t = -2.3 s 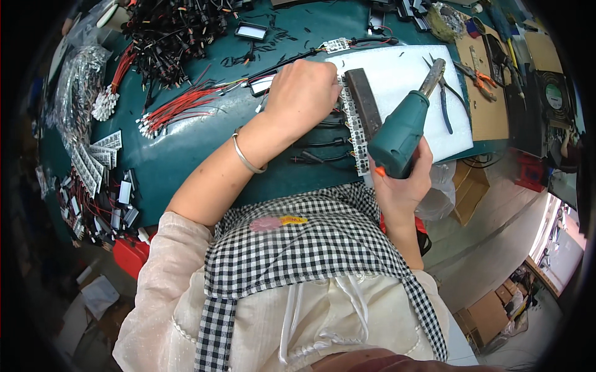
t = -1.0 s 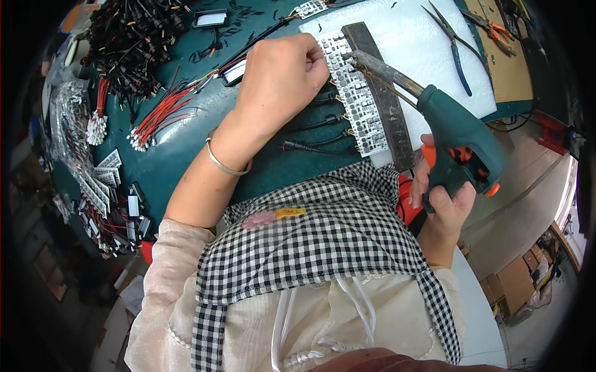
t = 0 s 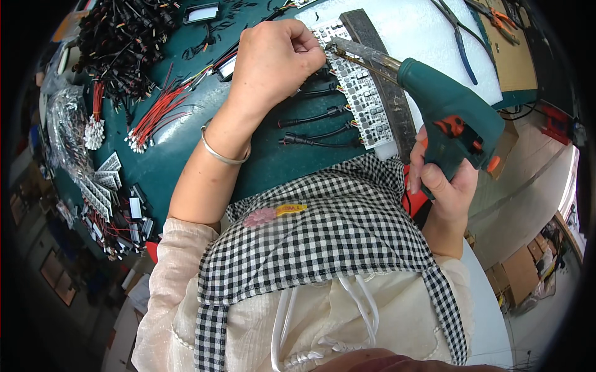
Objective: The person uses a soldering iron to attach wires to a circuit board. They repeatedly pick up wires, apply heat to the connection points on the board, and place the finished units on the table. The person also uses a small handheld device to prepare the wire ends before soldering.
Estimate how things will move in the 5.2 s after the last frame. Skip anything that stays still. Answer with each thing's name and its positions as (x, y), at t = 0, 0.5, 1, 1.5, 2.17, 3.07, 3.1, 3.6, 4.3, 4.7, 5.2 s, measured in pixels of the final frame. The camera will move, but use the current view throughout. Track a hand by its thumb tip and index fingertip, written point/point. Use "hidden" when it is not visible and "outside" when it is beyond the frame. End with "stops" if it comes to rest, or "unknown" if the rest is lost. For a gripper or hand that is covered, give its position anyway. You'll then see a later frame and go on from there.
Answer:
green soldering gun with orange trigger: (445, 112) (443, 109) (460, 107) (478, 105) (452, 112) (495, 114) (493, 115) (497, 124) (485, 102) (466, 112) (455, 106)
small black and white housing with wire leads: hidden hidden hidden (294, 85) hidden hidden hidden hidden (298, 93) (308, 92) (304, 87)
left hand: (314, 49)/(308, 48) (312, 53)/(310, 50) (315, 49)/(309, 48) (309, 55)/(304, 51) (314, 51)/(308, 48) (312, 48)/(306, 45) (311, 47)/(305, 44) (313, 45)/(307, 42) (306, 68)/(306, 59) (318, 48)/(310, 44) (316, 47)/(307, 44)

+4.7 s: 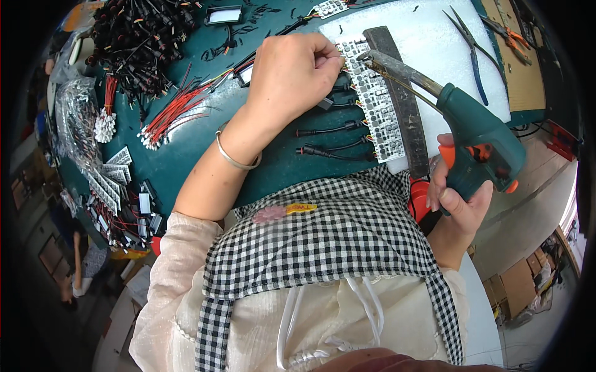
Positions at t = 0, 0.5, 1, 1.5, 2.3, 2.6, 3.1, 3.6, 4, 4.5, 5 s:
green soldering gun with orange trigger: (473, 133) (463, 126) (488, 125) (490, 123) (499, 125) (493, 120) (485, 120) (466, 118) (459, 113) (458, 111) (497, 119)
small black and white housing with wire leads: (325, 102) (322, 97) (317, 98) hidden hidden (307, 97) (309, 98) (314, 95) stops
left hand: (337, 60)/(329, 55) (335, 59)/(326, 55) (334, 63)/(328, 57) (334, 61)/(331, 63) (329, 68)/(322, 64) (321, 48)/(317, 43) (322, 45)/(315, 44) (329, 46)/(320, 46) stops
right hand: (446, 188)/(450, 132) (430, 182)/(435, 143) (459, 178)/(456, 124) (464, 177)/(460, 119) (466, 178)/(463, 117) (462, 177)/(457, 116) (454, 180)/(452, 118) (434, 172)/(438, 118) (426, 166)/(433, 126) (426, 164)/(435, 123) (465, 177)/(459, 113)

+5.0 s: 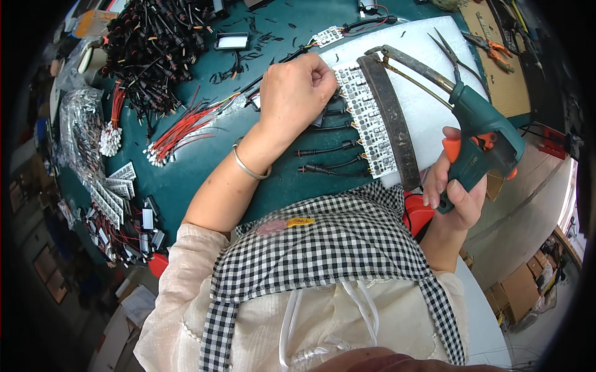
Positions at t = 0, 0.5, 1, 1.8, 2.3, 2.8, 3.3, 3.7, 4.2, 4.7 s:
green soldering gun with orange trigger: (481, 128) (493, 136) (499, 138) (482, 117) (435, 101) (458, 136) (478, 121) (481, 107) (501, 123) (535, 172)
small black housing with white face: (232, 41) (232, 41) (232, 41) (317, 98) (364, 167) (397, 160) (403, 154) (398, 151) (417, 153) (463, 177)
small black and white housing with wire leads: (319, 119) (313, 115) (308, 111) stops
red and black wire with white connector: hidden hidden hidden hidden hidden hidden hidden (161, 163) (181, 159) (237, 152)
left hand: (327, 74)/(321, 76) (330, 72)/(326, 73) (293, 75)/(292, 68) (308, 122)/(278, 41) (341, 152)/(373, 144) (329, 162)/(344, 151) (168, 165)/(162, 166) (164, 162)/(161, 165) (165, 167)/(163, 169) (200, 165)/(194, 164)
right hand: (455, 183)/(446, 128) (467, 186)/(460, 127) (472, 187)/(467, 126) (437, 169)/(442, 108) (384, 168)/(402, 100) (403, 179)/(440, 102) (409, 169)/(448, 92) (403, 163)/(445, 94) (419, 169)/(466, 103) (459, 196)/(511, 139)

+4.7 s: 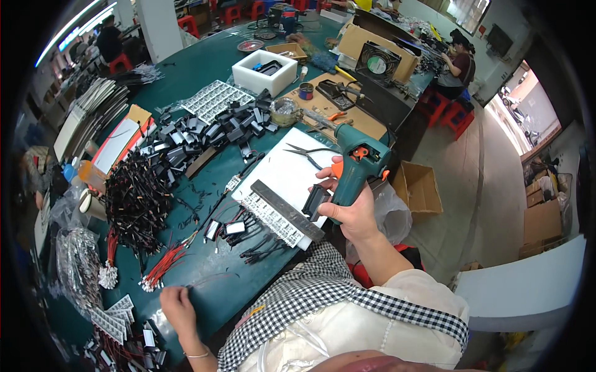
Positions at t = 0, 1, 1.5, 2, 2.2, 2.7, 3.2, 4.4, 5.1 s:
green soldering gun with orange trigger: (358, 156) (355, 154) (324, 160) (320, 161) (319, 163) (319, 162) (305, 174) (305, 178) (305, 185)
small black housing with white face: (316, 202) (313, 197) (294, 204) (291, 204) (290, 205) (291, 205) (272, 221) (275, 224) hidden
red and black wire with white connector: (207, 278) (225, 240) (265, 219) (258, 218) (260, 219) (262, 220) (269, 219) (272, 220) (277, 228)
left hand: (183, 292)/(178, 290) (216, 245)/(218, 238) (260, 222)/(258, 224) (251, 224)/(248, 222) (253, 224)/(249, 223) (255, 225)/(252, 222) (277, 228)/(273, 212) (270, 225)/(270, 223) (272, 230)/(270, 219)
right hand: (318, 211)/(335, 160) (323, 202)/(332, 158) (305, 205)/(312, 166) (301, 205)/(307, 168) (300, 206)/(306, 169) (301, 206)/(306, 167) (285, 227)/(290, 182) (282, 233)/(289, 189) (283, 227)/(289, 193)

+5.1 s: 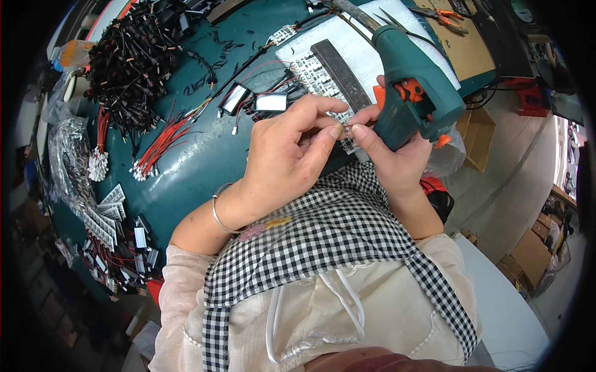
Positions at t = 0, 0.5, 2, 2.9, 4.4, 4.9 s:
green soldering gun with orange trigger: (412, 84) (408, 79) (421, 126) (429, 117) (446, 124) (425, 128)
red and black wire with white connector: (345, 127) (348, 125) (308, 92) hidden (302, 86) hidden
left hand: (336, 130)/(338, 111) (340, 132)/(338, 124) (297, 84)/(292, 81) (297, 85)/(292, 82) (296, 86)/(294, 81) (298, 88)/(292, 86)
right hand: (354, 130)/(378, 81) (353, 128)/(375, 78) (407, 170)/(396, 140) (416, 161)/(404, 128) (433, 170)/(416, 131) (413, 166)/(406, 134)

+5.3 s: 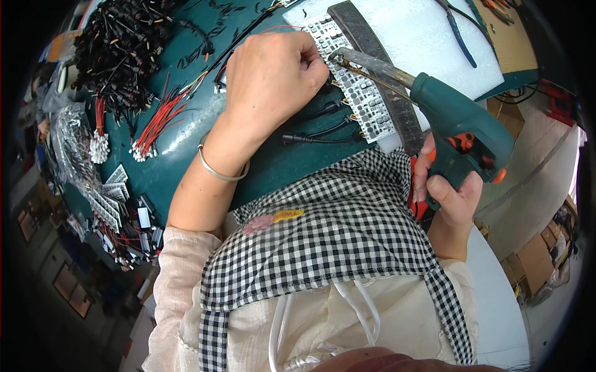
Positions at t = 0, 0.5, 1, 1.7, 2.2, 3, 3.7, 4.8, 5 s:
green soldering gun with orange trigger: (458, 126) (447, 130) (489, 116) (496, 116) (503, 115) (501, 104) (501, 97) (506, 91) (509, 93)
small black housing with white face: hidden hidden hidden hidden hidden (332, 22) (427, 124) stops
red and black wire with white connector: hidden hidden hidden hidden hidden hidden (167, 124) (168, 166) (168, 166)
left hand: (311, 59)/(307, 57) (312, 60)/(307, 59) (312, 59)/(307, 59) (311, 61)/(307, 62) (255, 105)/(250, 98) (317, 65)/(324, 52) (160, 141)/(152, 148) (137, 206)/(134, 203) (113, 214)/(109, 210)
right hand: (428, 180)/(429, 138) (410, 182)/(421, 146) (465, 168)/(453, 113) (474, 173)/(453, 108) (480, 166)/(467, 104) (464, 142)/(466, 80) (441, 147)/(466, 67) (442, 150)/(467, 59) (442, 153)/(470, 62)

